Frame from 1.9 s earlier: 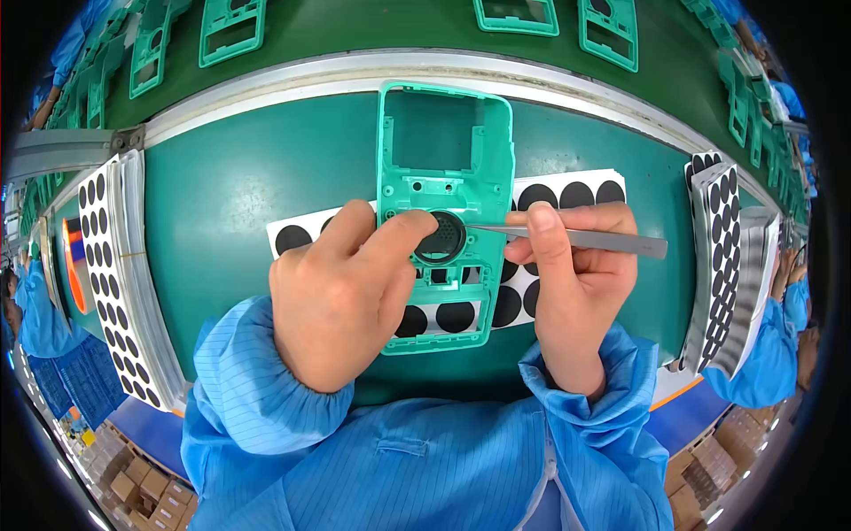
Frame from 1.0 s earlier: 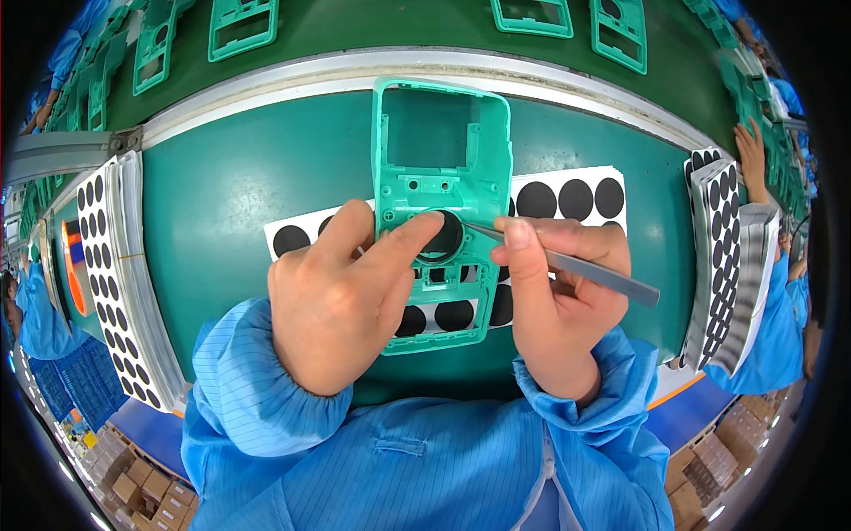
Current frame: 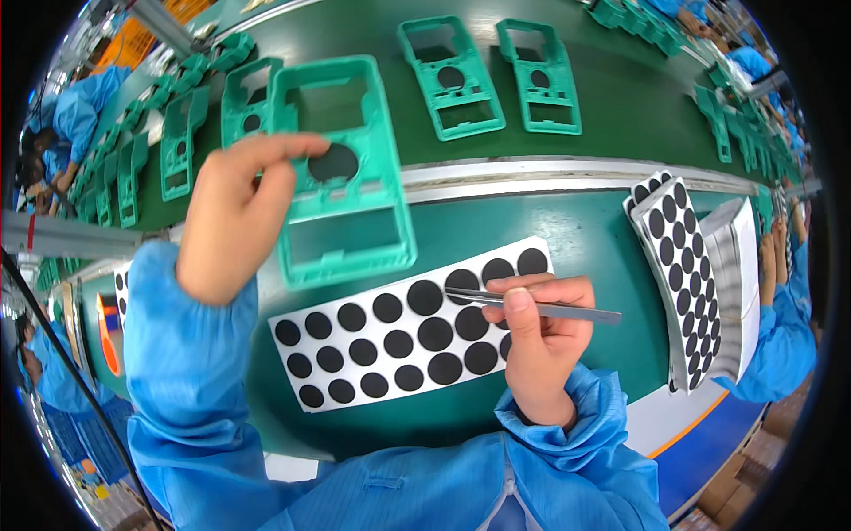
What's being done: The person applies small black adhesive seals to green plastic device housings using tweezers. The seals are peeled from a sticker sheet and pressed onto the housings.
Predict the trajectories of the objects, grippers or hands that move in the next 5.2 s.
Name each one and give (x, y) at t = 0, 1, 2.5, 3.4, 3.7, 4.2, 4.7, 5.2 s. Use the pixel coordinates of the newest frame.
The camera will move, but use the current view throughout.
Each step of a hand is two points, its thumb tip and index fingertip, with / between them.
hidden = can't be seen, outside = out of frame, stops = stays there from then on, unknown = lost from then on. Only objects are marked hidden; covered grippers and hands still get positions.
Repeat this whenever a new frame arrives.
metal tweezers: (535, 305) (615, 304) (515, 311) (520, 358) (578, 367) (507, 298) (507, 292) (502, 303)
green plastic housing: (339, 170) (500, 77) (485, 85) stops
green plastic housing: hidden hidden (193, 151) (193, 151) (193, 151) (215, 126) (210, 160) (354, 305)
black ring seal: hidden hidden (438, 337) (438, 337) (468, 369) (427, 332) (433, 330) (411, 311)
white sticker sheet with black circles: (415, 329) (415, 329) (422, 338) (421, 339) (421, 338) (404, 346) stops
left hand: (281, 169)/(315, 145) (527, 102)/(548, 68) (430, 355)/(439, 335) (437, 369)/(439, 337) (429, 382)/(441, 340) (204, 119)/(195, 100) (181, 169)/(188, 151) (336, 311)/(340, 277)
right hand: (510, 300)/(534, 287) (612, 293)/(634, 288) (491, 313)/(505, 302) (485, 363)/(498, 356) (556, 373)/(587, 356) (497, 289)/(507, 288) stops

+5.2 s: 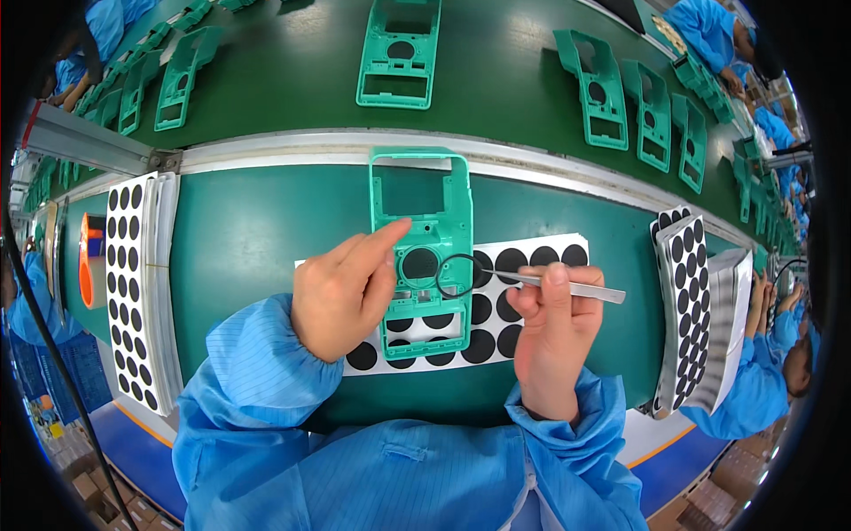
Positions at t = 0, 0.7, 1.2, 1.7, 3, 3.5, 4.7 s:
metal tweezers: (553, 284) (518, 293) (514, 291) (513, 293) (508, 295) (499, 301) (492, 279)
black ring seal: (459, 276) (422, 274) (421, 270) (419, 271) (420, 273) (420, 270) (422, 266)
left hand: (384, 260)/(402, 225) (391, 320)/(393, 239) (388, 320)/(394, 241) (387, 320)/(393, 243) (388, 320)/(397, 278) (388, 318)/(400, 280) (394, 308)/(418, 259)
right hand: (558, 267)/(560, 272) (503, 280)/(529, 277) (498, 281)/(523, 277) (491, 286)/(522, 279) (473, 287)/(508, 277) (461, 290)/(491, 283) (461, 286)/(478, 266)

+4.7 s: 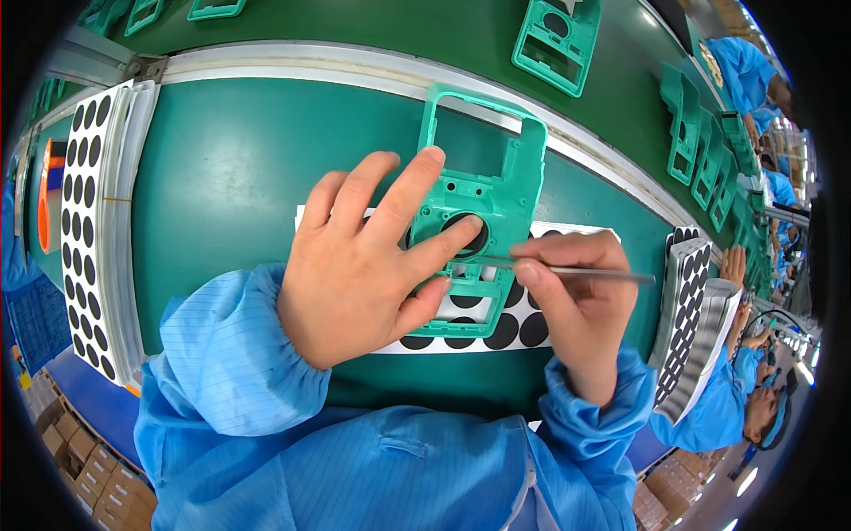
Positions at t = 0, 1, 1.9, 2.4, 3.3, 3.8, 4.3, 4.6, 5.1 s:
metal tweezers: (556, 269) (545, 219) (555, 216) (554, 216) (579, 230) (616, 258) (597, 268) (587, 269) (596, 272)
green plastic housing: (473, 215) (465, 213) (478, 215) (481, 213) (481, 213) (498, 218) (630, 136) (560, 7) (636, 39)
black ring seal: (464, 235) (461, 236) (468, 239) (469, 238) (468, 238) (467, 239) (468, 112) hidden hidden
left hand: (423, 280)/(466, 228) (421, 281)/(457, 231) (428, 283)/(464, 235) (431, 291)/(450, 258) (433, 296)/(468, 265) (433, 303)/(485, 242) (393, 153)/(489, 115) (479, 17)/outside (457, 188)/(523, 145)
right hand: (520, 271)/(541, 250) (500, 238)/(519, 231) (506, 232)/(531, 231) (504, 234)/(529, 232) (520, 234)/(539, 231) (600, 249)/(612, 243) (595, 258)/(591, 257) (574, 258)/(577, 255) (581, 260)/(584, 261)

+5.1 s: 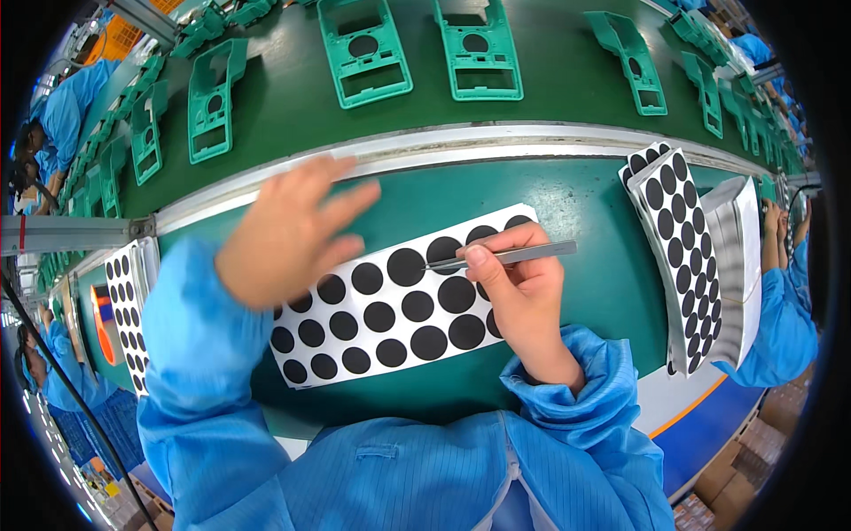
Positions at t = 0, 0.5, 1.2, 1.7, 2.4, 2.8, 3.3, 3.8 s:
metal tweezers: (501, 256) (490, 262) (473, 278) (488, 290) (508, 266) (493, 265) (501, 263) (496, 273)
green plastic housing: (148, 133) (148, 133) (148, 133) (148, 133) (148, 133) (170, 122) (191, 172) (340, 284)
black ring seal: (406, 267) (406, 267) (406, 267) (407, 277) (421, 300) (406, 298) (413, 298) (401, 297)
left hand: (345, 241)/(375, 183) (399, 305)/(416, 276) (400, 296)/(412, 275) (404, 301)/(414, 268) (244, 175)/(220, 128) (167, 142)/(168, 131) (167, 218)/(180, 182) (306, 335)/(324, 296)
right hand: (472, 254)/(485, 251) (456, 257)/(467, 252) (446, 276)/(459, 270) (448, 289)/(461, 281) (499, 254)/(514, 255) (480, 258)/(495, 259) (495, 251)/(506, 249) (500, 256)/(506, 257)

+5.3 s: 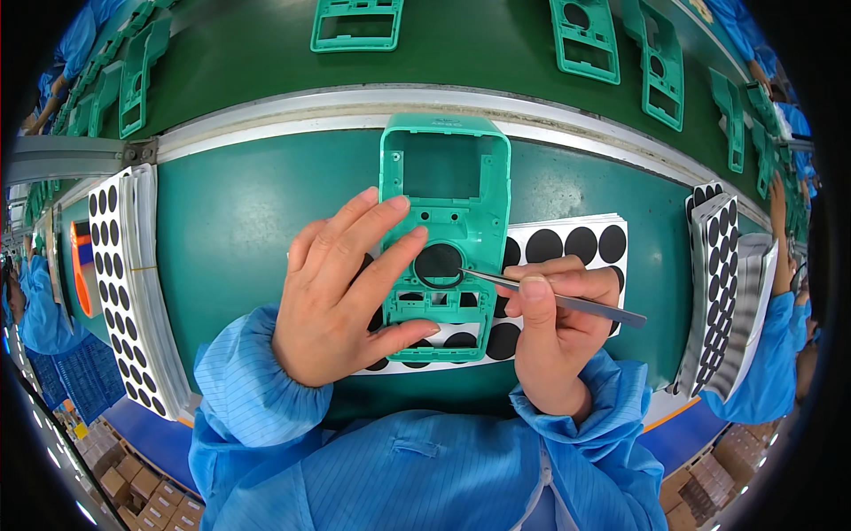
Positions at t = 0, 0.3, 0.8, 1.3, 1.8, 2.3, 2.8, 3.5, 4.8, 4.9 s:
metal tweezers: (555, 296) (553, 295) (551, 293) (548, 295) (536, 313) (520, 332) (576, 301) (582, 257) (580, 260) (587, 284)
green plastic housing: (443, 240) (443, 241) (443, 242) (444, 241) (444, 240) (448, 239) (450, 239) (449, 240) outside outside
right hand: (523, 292)/(553, 278) (521, 291)/(552, 278) (515, 284)/(545, 277) (504, 282)/(531, 275) (483, 294)/(515, 286) (462, 309)/(500, 302) (541, 295)/(584, 281) (593, 241)/(592, 243) (578, 244)/(575, 247) (571, 274)/(579, 268)

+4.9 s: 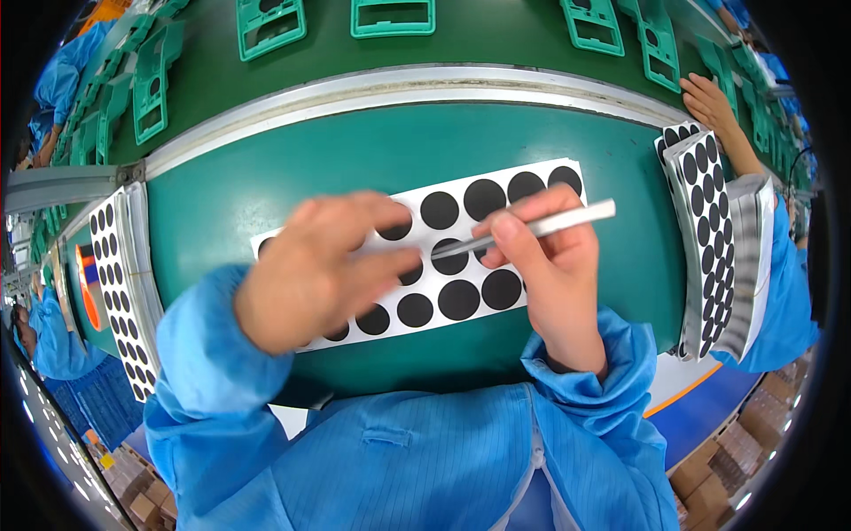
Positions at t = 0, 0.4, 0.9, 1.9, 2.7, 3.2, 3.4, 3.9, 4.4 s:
metal tweezers: (524, 231) (539, 276) (538, 276) (594, 261) (507, 169) (499, 193) (496, 191) (488, 189) (484, 191)
black ring seal: (459, 300) (459, 300) (459, 303) (551, 319) (404, 215) (408, 225) (405, 227) (395, 226) (387, 230)
white sticker sheet with black circles: (425, 260) (425, 262) (426, 263) (426, 260) (374, 263) stops
left hand: (373, 285)/(411, 250) (425, 335)/(462, 305) (431, 323)/(459, 293) (435, 338)/(456, 285) (357, 314)/(369, 229) (393, 228)/(394, 214) (394, 229)/(398, 212) (389, 231)/(392, 216) (372, 234)/(381, 220)
right hand: (502, 221)/(515, 216) (508, 278)/(523, 268) (506, 280)/(522, 275) (628, 226)/(617, 232) (518, 149)/(515, 160) (505, 175)/(514, 184) (504, 178)/(513, 181) (495, 179)/(502, 180) (475, 181)/(482, 185)

